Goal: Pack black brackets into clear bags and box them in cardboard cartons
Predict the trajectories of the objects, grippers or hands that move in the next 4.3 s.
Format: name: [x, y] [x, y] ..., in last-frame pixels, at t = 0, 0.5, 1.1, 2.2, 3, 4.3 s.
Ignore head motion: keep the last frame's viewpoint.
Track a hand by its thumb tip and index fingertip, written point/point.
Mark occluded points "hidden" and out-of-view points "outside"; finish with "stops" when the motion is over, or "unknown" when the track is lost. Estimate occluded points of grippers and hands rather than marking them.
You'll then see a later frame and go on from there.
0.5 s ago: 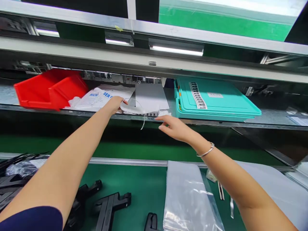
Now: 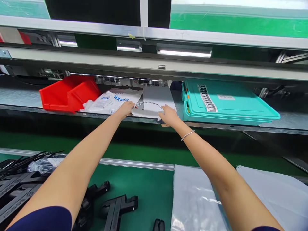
long curled label strip: [148, 105] [151, 111] stops
white strip of black labels: [206, 98] [206, 98] [207, 97] [213, 98] [202, 225] [237, 227]
left hand: [136, 107]/[137, 108] [139, 103]/[141, 99] [186, 109]/[187, 107] [201, 105]/[203, 104] [191, 194]/[194, 197] [206, 214]/[205, 213]
right hand: [160, 114]/[161, 107] [171, 112]/[164, 105] [206, 109]/[215, 111] [216, 103]/[217, 96] [222, 225]/[223, 228] [261, 223]/outside

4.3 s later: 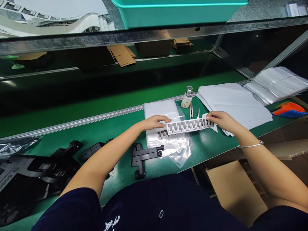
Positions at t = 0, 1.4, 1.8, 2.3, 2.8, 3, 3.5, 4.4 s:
white strip of black labels: [189, 126] [186, 132] [185, 131] [186, 131] [189, 131] [198, 126] [191, 113] [196, 125]
white strip of black labels: [164, 134] [174, 132] [175, 130] [174, 131] [162, 131] [160, 129] [169, 131] [167, 126]
left hand: [168, 127]/[169, 126] [182, 126]/[180, 128] [179, 130]/[176, 131] [179, 130]/[176, 130] [176, 126]/[171, 127] [169, 127]/[167, 127] [177, 132]/[175, 132] [155, 122]/[155, 119]
right hand: [205, 118]/[207, 121] [184, 128]/[187, 130] [183, 128]/[187, 131] [184, 128]/[187, 130] [188, 126]/[189, 128] [196, 120]/[198, 122] [195, 95]/[196, 97] [197, 126]/[197, 124]

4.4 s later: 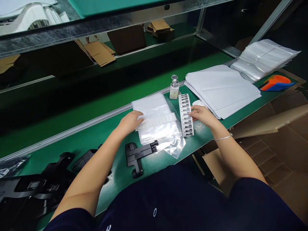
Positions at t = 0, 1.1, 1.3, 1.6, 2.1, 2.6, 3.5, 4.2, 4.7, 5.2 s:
white strip of black labels: [186, 115] [190, 122] [191, 125] [190, 122] [190, 119] [190, 122] [184, 127] [187, 129] [183, 123] [184, 128]
white strip of black labels: [156, 121] [113, 111] [107, 108] [58, 35] outside outside outside stops
left hand: [143, 119]/[144, 116] [105, 120]/[104, 117] [94, 115]/[96, 111] outside unknown
right hand: [186, 115]/[186, 113] [191, 120]/[191, 118] [192, 120]/[191, 119] [192, 120]/[190, 119] [193, 119]/[190, 119] [193, 118]/[191, 118] [196, 119]/[188, 121] [191, 117]/[195, 120] [191, 123]/[188, 127] [189, 119]/[189, 121]

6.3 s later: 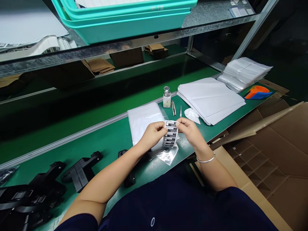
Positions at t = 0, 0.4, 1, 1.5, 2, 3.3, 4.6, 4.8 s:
white strip of black labels: [170, 133] [171, 130] [160, 123] [157, 130] [158, 130] [165, 134] [175, 134] [175, 135]
left hand: [168, 129]/[162, 133] [168, 132]/[165, 135] [155, 115]/[154, 118] [156, 122]/[159, 120] [157, 123]/[161, 121] [167, 133]/[172, 130] [177, 148]/[175, 156] [178, 150]/[177, 158]
right hand: [175, 124]/[176, 127] [173, 130]/[176, 131] [168, 143]/[170, 144] [163, 148]/[160, 145] [163, 146]/[163, 148] [166, 136]/[168, 142] [179, 127]/[178, 132] [180, 126]/[178, 130]

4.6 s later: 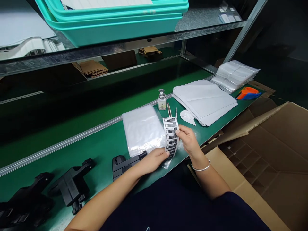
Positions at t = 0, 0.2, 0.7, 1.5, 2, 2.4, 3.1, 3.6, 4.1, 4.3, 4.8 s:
white strip of black labels: [171, 137] [171, 138] [175, 145] [181, 132] [182, 133] [183, 130] stops
black T-shaped bracket: [125, 166] [125, 166] [125, 166] [125, 166] [125, 166] [125, 166] [125, 166] [132, 167] [129, 168] stops
small black label: hidden hidden hidden hidden hidden [192, 145] [179, 139] [131, 162] [129, 163] stops
left hand: [173, 152]/[172, 159] [174, 153]/[174, 161] [177, 159]/[178, 166] [182, 146]/[183, 141] [187, 146]/[187, 144] [190, 146]/[187, 144] [121, 153]/[125, 148] [124, 169]/[128, 159] stops
right hand: [175, 130]/[173, 135] [175, 129]/[173, 133] [180, 124]/[179, 131] [190, 143]/[189, 138] [190, 145]/[190, 145] [196, 145]/[195, 146] [185, 133]/[186, 134] [133, 161]/[136, 163] stops

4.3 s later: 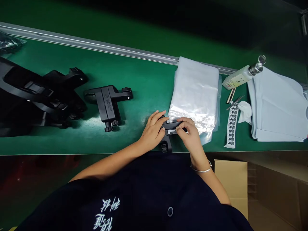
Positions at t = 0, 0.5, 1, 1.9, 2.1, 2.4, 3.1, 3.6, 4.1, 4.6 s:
black T-shaped bracket: [168, 129] [168, 129] [168, 129] [170, 130] [171, 130] [171, 130] [170, 132] [173, 129] [189, 136] [186, 139]
right hand: [177, 128]/[178, 132] [177, 128]/[179, 132] [177, 128]/[178, 132] [183, 124]/[183, 130] [186, 123]/[185, 127] [184, 124]/[184, 128] [177, 135]/[177, 121] [191, 138]/[192, 121] [209, 142]/[217, 139] [203, 137]/[212, 133]

